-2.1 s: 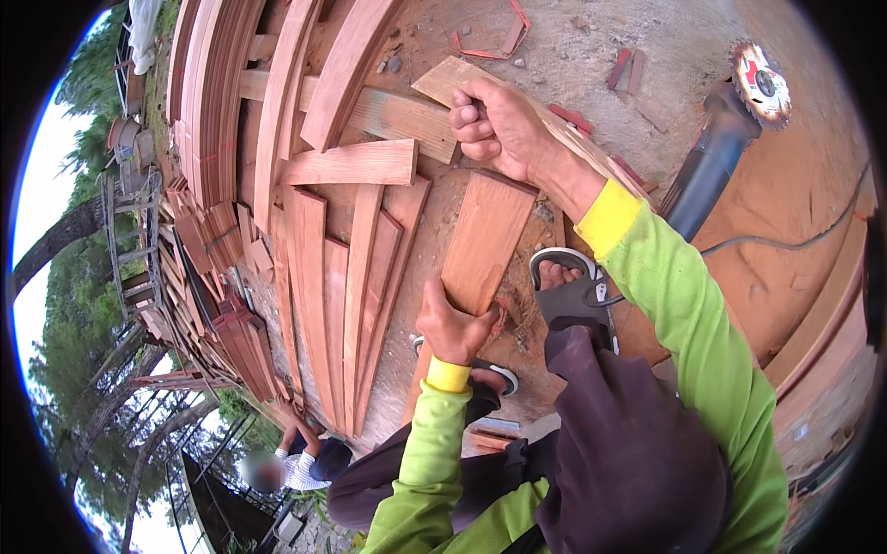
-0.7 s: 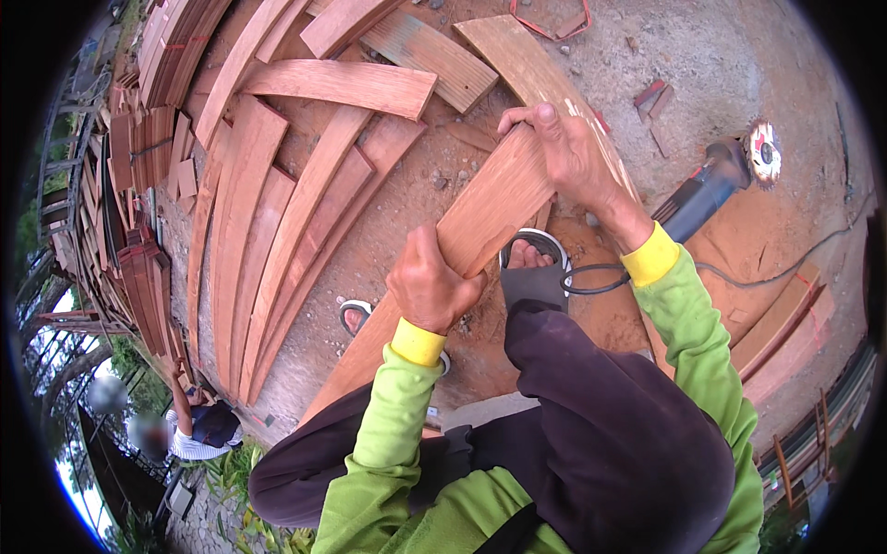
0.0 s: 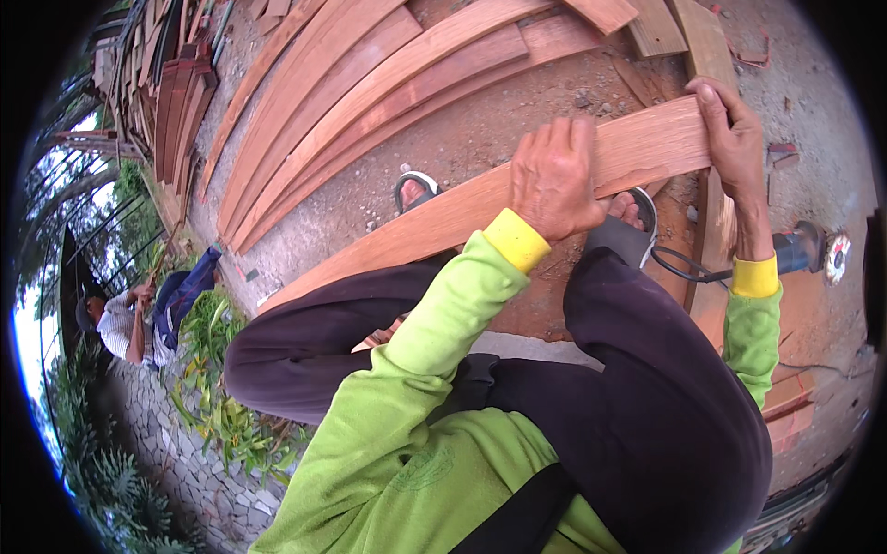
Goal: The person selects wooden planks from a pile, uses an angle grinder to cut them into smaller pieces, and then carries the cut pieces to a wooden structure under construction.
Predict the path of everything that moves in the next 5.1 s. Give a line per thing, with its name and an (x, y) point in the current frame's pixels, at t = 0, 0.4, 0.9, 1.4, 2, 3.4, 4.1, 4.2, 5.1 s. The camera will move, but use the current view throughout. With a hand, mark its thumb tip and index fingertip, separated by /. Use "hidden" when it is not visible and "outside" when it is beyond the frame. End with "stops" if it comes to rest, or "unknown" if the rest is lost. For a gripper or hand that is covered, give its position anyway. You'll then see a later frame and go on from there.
stack of long reddish wooden planks: (464, 211) (398, 214) (308, 259) (290, 279) (294, 278) (305, 302) (278, 352) (272, 371) (121, 536)
left hand: (605, 186)/(588, 129) (380, 249)/(419, 245) (290, 319)/(266, 273) (288, 325)/(260, 301) (278, 311)/(264, 290) (270, 288)/(285, 282) (254, 333)/(260, 315) (249, 353)/(251, 334) unknown
right hand: (703, 91)/(691, 87) (728, 28)/(714, 18) unknown

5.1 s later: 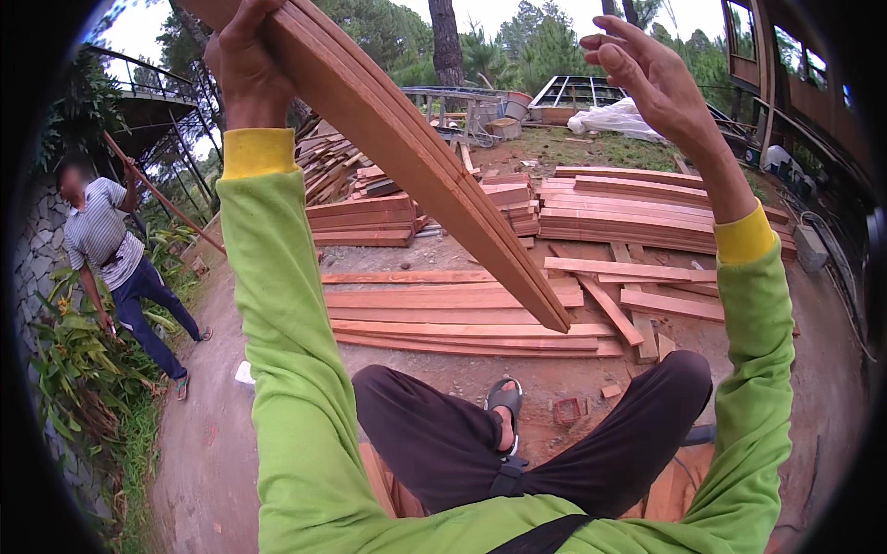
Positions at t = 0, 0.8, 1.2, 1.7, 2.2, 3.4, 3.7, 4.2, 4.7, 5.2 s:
stack of long reddish wooden planks: (340, 86) (607, 214) (625, 306) (646, 370) (636, 382) (657, 386) (655, 387) (649, 386) (650, 386) (643, 380)
left hand: outside (580, 247)/(584, 208) (579, 335)/(588, 309) (592, 385)/(599, 362) (602, 393)/(609, 374) (631, 397)/(637, 379) (641, 395)/(642, 378) (626, 397)/(627, 373) stops
right hand: (598, 61)/(593, 25) (630, 197)/(633, 193) (618, 301)/(621, 301) (630, 363)/(633, 367) (645, 373)/(641, 380) (650, 382)/(640, 389) (646, 385)/(637, 392) (644, 385)/(635, 393) (643, 387)/(634, 393) (654, 378)/(668, 377)

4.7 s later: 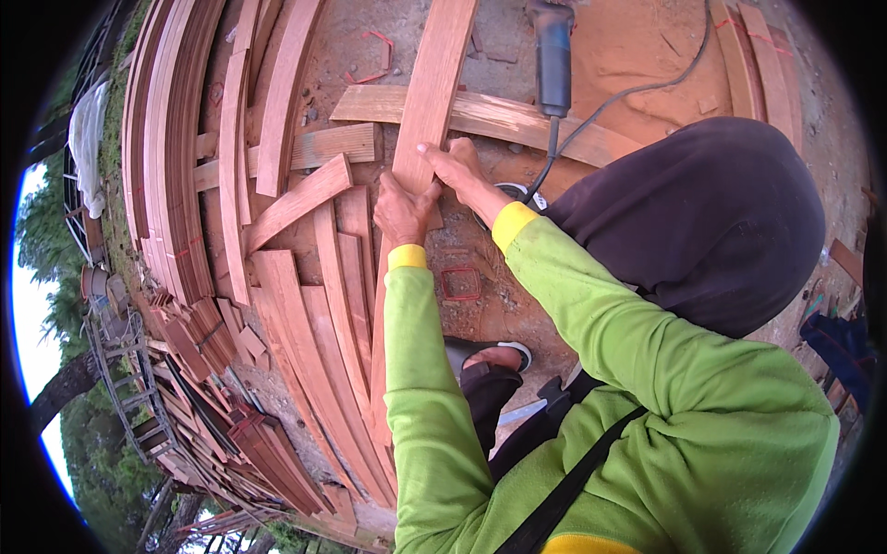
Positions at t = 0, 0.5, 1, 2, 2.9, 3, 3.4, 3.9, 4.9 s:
stack of long reddish wooden planks: (421, 132) (412, 155) (418, 228) (396, 248) (400, 284) (399, 281) (422, 204) (399, 274) (401, 272)
left hand: (439, 183)/(397, 182) (441, 171)/(402, 171) (453, 184)/(403, 177) (411, 306)/(380, 305) (394, 424)/(374, 415) (393, 422)/(373, 413) (381, 435)/(385, 431) (375, 417)/(385, 424) (381, 421)/(386, 423)
right hand: (421, 147)/(428, 157) (415, 142)/(417, 112) (460, 165)/(396, 151) (448, 115)/(395, 124) (451, 125)/(401, 134) stops

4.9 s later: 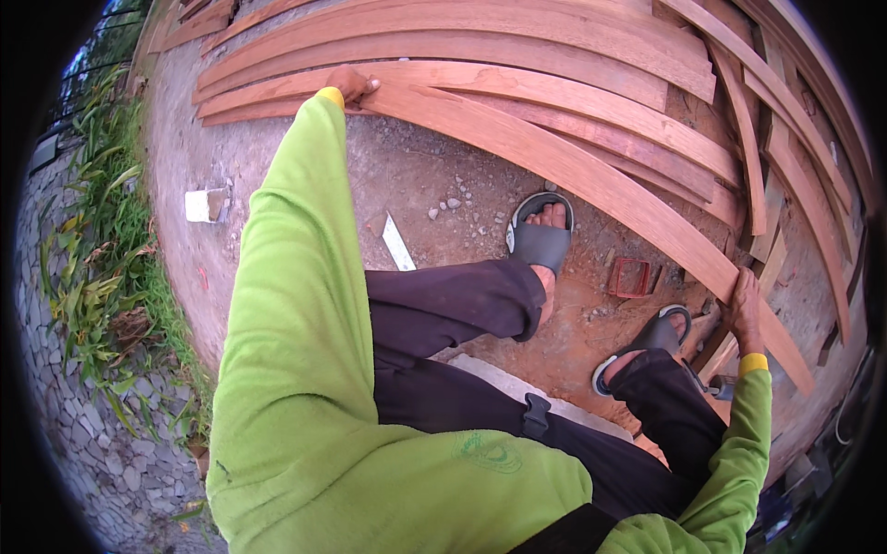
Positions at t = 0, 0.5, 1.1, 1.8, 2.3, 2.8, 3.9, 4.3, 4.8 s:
stack of long reddish wooden planks: (663, 226) (664, 227) (662, 226) (706, 265) (722, 283) (749, 301) (754, 308) (747, 297) (743, 296)
corded blue angle grinder: (723, 389) (723, 389) (723, 389) (723, 389) (723, 389) (723, 389) (741, 399) (731, 375) (733, 386)
left hand: (380, 83)/(370, 87) (382, 80)/(365, 89) (381, 85)/(364, 88) (361, 76)/(356, 83) (595, 144)/(613, 113) (695, 278)/(713, 251) (693, 271)/(711, 240) stops
right hand: (726, 300)/(740, 266) (725, 300)/(740, 267) (724, 301)/(740, 266) (718, 300)/(733, 275) (711, 292)/(724, 268) (709, 273)/(720, 256) (748, 392)/(748, 393) (728, 360)/(711, 356) (739, 383)/(730, 365)

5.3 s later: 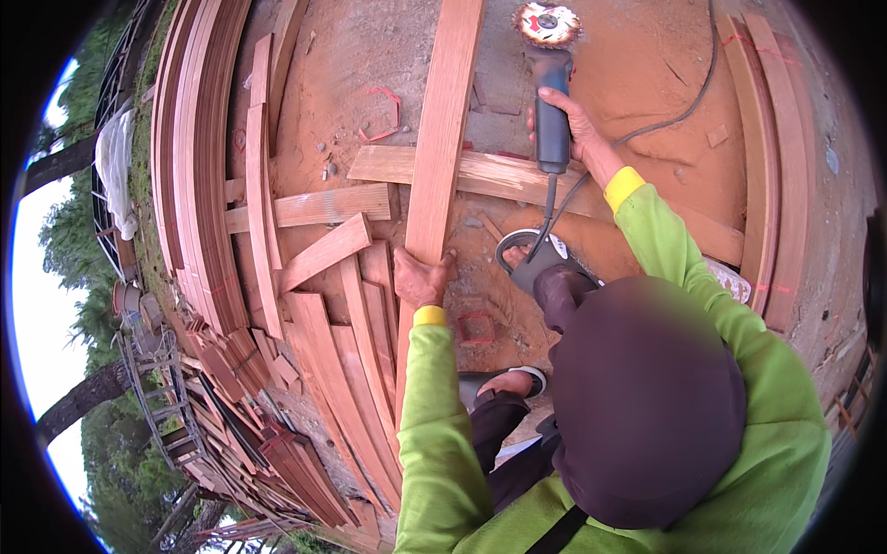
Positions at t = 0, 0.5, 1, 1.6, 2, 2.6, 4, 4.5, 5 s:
stack of long reddish wooden planks: (431, 194) (432, 193) (424, 179) (424, 179) (424, 179) (424, 179) (435, 164) (427, 185) (429, 181)
corded blue angle grinder: (552, 100) (553, 95) (573, 106) (585, 112) (596, 127) (591, 131) (556, 109) (538, 103) (529, 106)
left hand: (450, 252)/(410, 254) (454, 253)/(414, 255) (502, 224)/(434, 205) (609, 205)/(589, 168) (614, 219)/(593, 186) (622, 221)/(598, 182) (459, 185)/(416, 198) (467, 187)/(421, 194) (463, 190)/(422, 189)
right hand: (542, 89)/(535, 102) (549, 84)/(538, 102) (567, 105)/(558, 113) (625, 94)/(573, 105) (634, 97)/(581, 118) (636, 80)/(579, 109) (540, 122)/(551, 93) (542, 126)/(547, 87) (543, 126)/(543, 86)

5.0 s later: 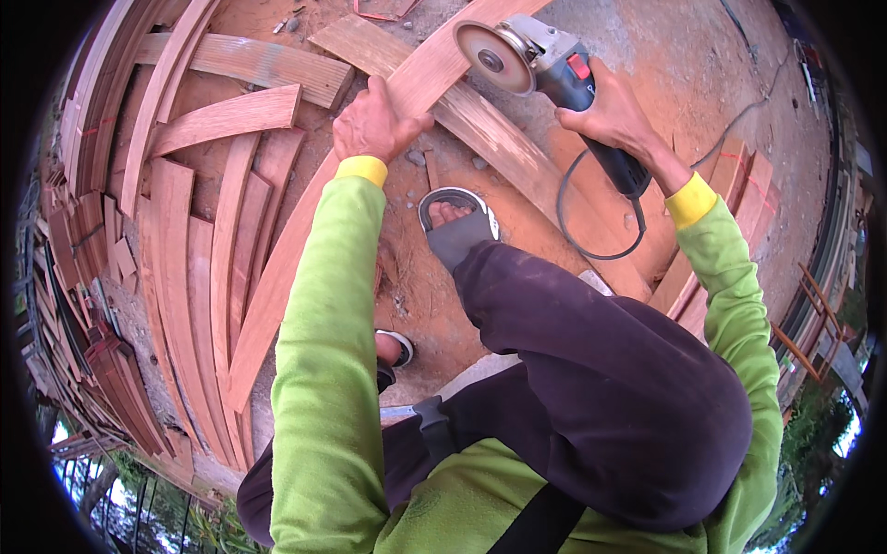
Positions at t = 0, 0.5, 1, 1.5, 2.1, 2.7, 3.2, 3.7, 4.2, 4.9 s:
corded blue angle grinder: (571, 86) (563, 81) (562, 84) (562, 84) (561, 85) (560, 85) (560, 85) (558, 83) (556, 81) (554, 77)
right hand: (564, 110)/(582, 78) (562, 109)/(579, 72) (565, 111)/(573, 81) (562, 109)/(566, 75) stops

